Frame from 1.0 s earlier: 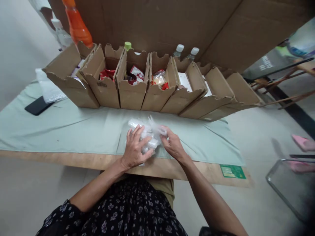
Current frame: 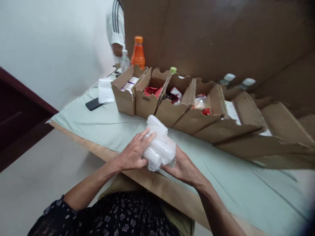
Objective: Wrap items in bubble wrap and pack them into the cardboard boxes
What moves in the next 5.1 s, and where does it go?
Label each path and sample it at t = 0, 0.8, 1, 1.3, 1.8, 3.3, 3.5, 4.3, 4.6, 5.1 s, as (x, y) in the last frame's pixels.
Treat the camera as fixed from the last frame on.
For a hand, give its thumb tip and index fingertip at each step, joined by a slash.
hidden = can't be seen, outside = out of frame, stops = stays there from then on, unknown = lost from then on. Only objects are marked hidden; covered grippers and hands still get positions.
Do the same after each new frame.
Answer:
bundle of bubble wrap pieces: (158, 144) (103, 111) (105, 112) (101, 113) stops
cardboard box with red snack packets: (308, 134) (308, 134) (308, 134) (308, 134) (308, 134) (308, 134) (308, 134) (308, 134) (308, 134) (306, 154)
pale green tablecloth: (143, 131) (143, 131) (143, 131) (143, 131) (143, 131) (156, 152) (157, 152) (156, 157) (171, 168) (171, 168)
left hand: (146, 156)/(156, 132) (89, 125)/(87, 107) (99, 122)/(94, 107) (98, 121)/(87, 106) (145, 145)/(148, 135) (157, 177)/(156, 180) (158, 177)/(158, 181) (153, 186)/(154, 190) (165, 161)/(165, 160) (178, 149)/(179, 145)
right hand: (159, 163)/(161, 136) (117, 125)/(117, 111) (111, 124)/(111, 112) (121, 129)/(119, 118) (158, 149)/(161, 138) outside outside outside outside outside/(303, 164)

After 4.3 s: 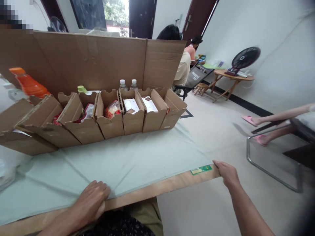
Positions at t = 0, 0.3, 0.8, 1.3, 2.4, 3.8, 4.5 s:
cardboard box with red snack packets: (173, 109) (173, 109) (171, 108) (176, 117) (164, 132) (157, 128) (157, 128)
pale green tablecloth: (103, 169) (87, 162) stops
left hand: (98, 202)/(103, 204) (96, 169)/(99, 167) (114, 148)/(116, 144) (114, 150)/(115, 145) (114, 149)/(115, 144) (93, 210)/(102, 193) outside
right hand: (213, 153)/(213, 155) (196, 135)/(194, 130) (173, 115)/(170, 115) (180, 125)/(177, 127) (161, 137)/(160, 142) (118, 168)/(119, 163) (74, 191)/(68, 194)

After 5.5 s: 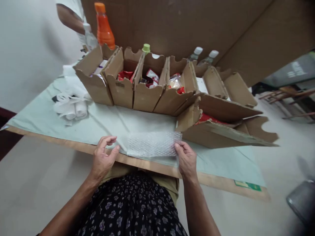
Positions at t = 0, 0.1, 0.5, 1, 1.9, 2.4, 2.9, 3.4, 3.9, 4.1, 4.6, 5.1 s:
bubble wrap sheet: (150, 144) (158, 148) (168, 154) (165, 152) (163, 149) (153, 141) (153, 144) (151, 140) (150, 142) (150, 144) (148, 146) (172, 161)
left hand: (117, 144)/(115, 137) (126, 145)/(125, 138) (153, 159)/(159, 154) (154, 161)/(159, 157) (162, 141)/(162, 132) (129, 172)/(146, 156) (140, 153)/(144, 143) (142, 152)/(146, 149) (144, 153)/(147, 147) (142, 146)/(145, 143) (148, 152)/(146, 144) (167, 158)/(165, 152)
right hand: (175, 143)/(173, 143) (181, 148)/(180, 146) (193, 161)/(197, 153) (184, 165)/(182, 157) (180, 174)/(175, 171) (141, 163)/(136, 162) (162, 163)/(158, 158) (157, 154)/(153, 149) (156, 152)/(150, 149) (159, 152)/(156, 146) (156, 151)/(152, 147) (180, 164)/(177, 162)

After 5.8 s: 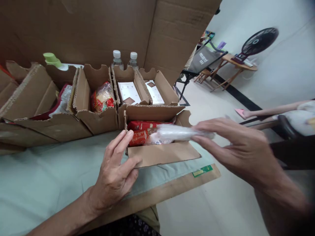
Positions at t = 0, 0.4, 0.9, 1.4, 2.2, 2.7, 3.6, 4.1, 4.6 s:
cardboard box with red snack packets: (158, 138) (159, 137) (156, 133) (140, 164) (116, 178) (137, 177) (201, 126) (185, 97) (190, 100)
bubble wrap sheet: (177, 134) (158, 137) (141, 141) (120, 176) (104, 189) (125, 185) hidden hidden hidden
left hand: (131, 163)/(141, 162) (131, 162)/(141, 161) (119, 157)/(101, 130) (114, 200)/(108, 175) (96, 224)/(85, 188) (107, 204)/(100, 167) (143, 172)/(151, 166) stops
right hand: (195, 135)/(190, 131) (138, 136)/(139, 140) (216, 138)/(217, 129) (161, 182)/(164, 173) (145, 177)/(150, 161) (168, 167)/(165, 153) (186, 145)/(186, 139) (177, 119)/(176, 112) (176, 121)/(176, 114)

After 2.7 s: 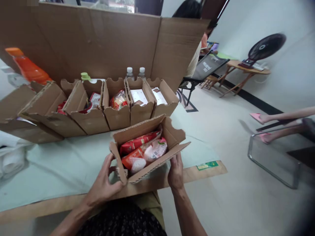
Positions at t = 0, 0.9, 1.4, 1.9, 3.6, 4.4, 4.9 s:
cardboard box with red snack packets: (147, 151) (191, 124) (183, 105) (180, 106) (176, 94) stops
cardboard box with white carton: (161, 98) (161, 98) (161, 98) (161, 98) (146, 140) (123, 130) (123, 130)
left hand: (124, 175)/(119, 150) (151, 161)/(158, 156) (152, 162)/(159, 156) (151, 163)/(158, 158) (122, 152)/(118, 141) (47, 172)/(51, 161) outside
right hand: (171, 153)/(169, 143) (188, 140)/(189, 136) (180, 118)/(179, 113) (178, 120)/(179, 115) (157, 155)/(163, 143) unknown

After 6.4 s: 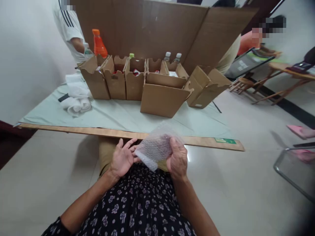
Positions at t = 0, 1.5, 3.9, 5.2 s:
bubble wrap sheet: (157, 147) (157, 124) hidden (83, 96)
left hand: (126, 138)/(138, 138) (141, 119)/(140, 114) unknown
right hand: (171, 136)/(164, 135) (177, 127)/(180, 122) (148, 123)/(147, 123) (164, 120)/(164, 117)

